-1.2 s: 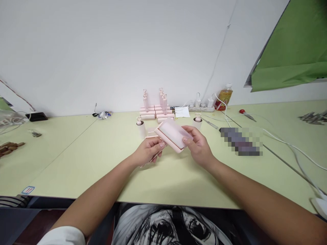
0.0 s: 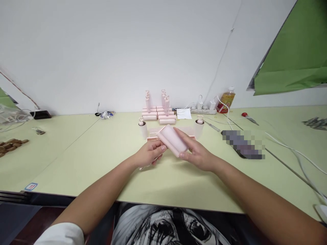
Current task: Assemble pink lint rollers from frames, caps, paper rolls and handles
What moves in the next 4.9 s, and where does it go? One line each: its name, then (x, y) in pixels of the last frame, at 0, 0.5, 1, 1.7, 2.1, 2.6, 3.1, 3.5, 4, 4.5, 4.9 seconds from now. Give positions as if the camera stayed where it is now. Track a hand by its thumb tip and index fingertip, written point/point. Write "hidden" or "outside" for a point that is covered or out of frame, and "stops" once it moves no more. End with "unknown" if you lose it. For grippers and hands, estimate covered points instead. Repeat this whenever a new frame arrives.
pink lint roller with cover: (170, 142) (172, 139) (165, 157) (122, 105) (143, 107) (149, 115) (150, 116) stops
left hand: (167, 146)/(165, 153) (162, 142)/(162, 139) (166, 151)/(166, 148) (122, 97)/(119, 102) (144, 100)/(141, 102) (148, 107)/(144, 107) (149, 106)/(146, 108) (147, 99)/(143, 102) (139, 122)/(138, 122) (139, 117)/(139, 120) (138, 123)/(137, 120)
right hand: (179, 154)/(174, 130) (181, 138)/(180, 126) (174, 144)/(165, 156) (166, 158)/(163, 160) (167, 162)/(162, 160) (166, 163)/(161, 159) stops

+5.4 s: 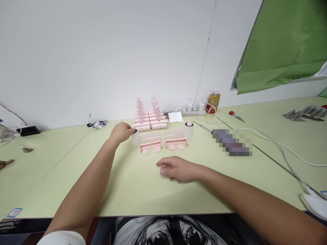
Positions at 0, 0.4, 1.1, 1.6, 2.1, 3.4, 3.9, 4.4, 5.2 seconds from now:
white paper roll: (136, 139) (136, 139) (136, 139) (136, 139) (136, 139) (136, 139) (137, 138) (131, 134) (145, 140)
translucent pink handle: hidden (131, 125) (162, 157) (168, 161) (168, 160) hidden hidden hidden hidden
pink cap with heart loop: (133, 130) (127, 117) (151, 151) (150, 158) (148, 166) (164, 186) stops
left hand: (135, 131)/(133, 134) (128, 118)/(127, 122) (153, 149)/(149, 156) (152, 157)/(150, 161) (150, 155)/(145, 160) (169, 180)/(170, 175) (137, 138)/(136, 132) (130, 131)/(128, 131) (140, 135)/(138, 138)
right hand: (160, 172)/(156, 167) (160, 172)/(156, 167) (163, 164)/(173, 167) (172, 166)/(171, 165) (170, 164)/(167, 156) (168, 157)/(165, 152) (154, 167)/(154, 159) (154, 176)/(157, 165) (156, 172)/(157, 160)

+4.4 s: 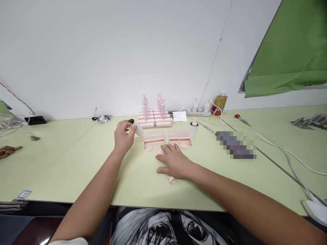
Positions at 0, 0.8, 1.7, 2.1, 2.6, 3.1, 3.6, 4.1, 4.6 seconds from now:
white paper roll: (136, 129) (150, 135) (149, 134) (149, 134) (149, 134) (148, 134) (156, 136) (157, 137) (162, 139)
round pink end cap: (160, 150) (161, 151) hidden hidden (157, 163) (157, 163) (170, 143) (173, 142) (175, 138)
left hand: (135, 126)/(134, 126) (146, 131)/(143, 133) (145, 130)/(143, 132) (145, 130)/(142, 132) (144, 130)/(142, 131) (142, 128)/(141, 130) (148, 130)/(145, 136) (151, 132)/(146, 139) (156, 135)/(152, 141)
right hand: (157, 171)/(159, 161) (158, 168)/(160, 156) (160, 161)/(158, 158) (158, 164)/(158, 166) (159, 165)/(157, 165) (158, 165)/(155, 165) (169, 144)/(171, 141) (170, 144)/(174, 139) (173, 141)/(177, 132)

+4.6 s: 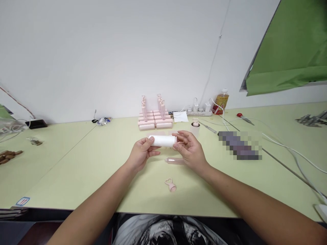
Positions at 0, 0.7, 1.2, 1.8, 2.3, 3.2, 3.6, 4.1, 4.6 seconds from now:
white paper roll: (162, 141) (157, 136) (168, 144) (173, 142) (172, 143) (171, 146) (165, 150) (163, 153) (163, 153)
round pink end cap: (176, 140) (170, 134) (183, 145) (186, 142) (186, 143) (186, 145) (181, 151) (176, 157) (177, 158)
round pink end cap: hidden hidden hidden (150, 152) (155, 158) (149, 146) (150, 150) stops
left hand: (155, 137)/(153, 144) (148, 133)/(152, 135) (161, 144)/(162, 144) (151, 155)/(149, 159) (158, 163)/(157, 155) (154, 147)/(147, 146) (147, 134)/(156, 148) (145, 134)/(156, 149) (145, 135)/(156, 148)
right hand: (174, 143)/(177, 133) (171, 148)/(177, 128) (170, 151)/(174, 131) (175, 145)/(178, 134) (175, 147)/(177, 135) (175, 149)/(176, 139) (170, 158)/(170, 145) (168, 162)/(164, 148) (167, 161)/(162, 148)

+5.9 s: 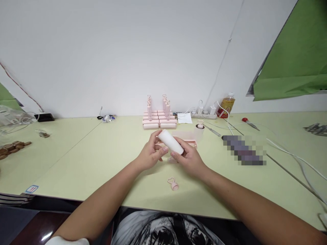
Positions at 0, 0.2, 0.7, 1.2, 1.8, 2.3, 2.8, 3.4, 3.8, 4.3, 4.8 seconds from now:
white paper roll: (171, 143) (163, 143) (153, 138) (154, 138) (143, 140) (143, 144) (147, 145) (155, 143) (157, 139) (158, 139) (162, 143)
pink roller frame: (164, 142) (164, 142) (164, 142) (164, 142) (164, 142) (157, 144) (157, 149) (164, 150) (165, 135) (166, 135) (171, 143)
left hand: (168, 147)/(163, 131) (162, 138)/(158, 130) (153, 132)/(149, 126) (152, 131)/(149, 125) (150, 138)/(143, 130) (147, 140)/(143, 133) (153, 143)/(147, 137) (160, 138)/(152, 134) (162, 137)/(151, 130) (165, 141)/(153, 127) (169, 150)/(160, 129)
right hand: (171, 152)/(171, 137) (168, 159)/(164, 141) (212, 122)/(228, 110) (216, 124)/(226, 118) (165, 160)/(164, 144) (165, 166)/(161, 152) (165, 167)/(158, 150) (170, 155)/(163, 156) (173, 150)/(168, 153) (173, 151)/(168, 150) (170, 151)/(173, 130)

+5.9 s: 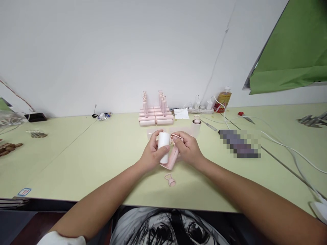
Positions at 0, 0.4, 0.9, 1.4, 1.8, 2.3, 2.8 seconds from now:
round pink end cap: hidden hidden hidden (170, 137) (172, 143) (168, 154) (169, 153)
left hand: (171, 146)/(164, 132) (171, 144)/(168, 137) (172, 149)/(166, 133) (165, 160)/(169, 133) (159, 158)/(172, 137) (169, 160)/(171, 142) (172, 165)/(168, 148)
right hand: (174, 137)/(169, 137) (174, 136)/(171, 139) (175, 136)/(170, 136) (174, 145)/(168, 136) (174, 145)/(175, 150) (170, 156)/(175, 154) (171, 155)/(173, 152)

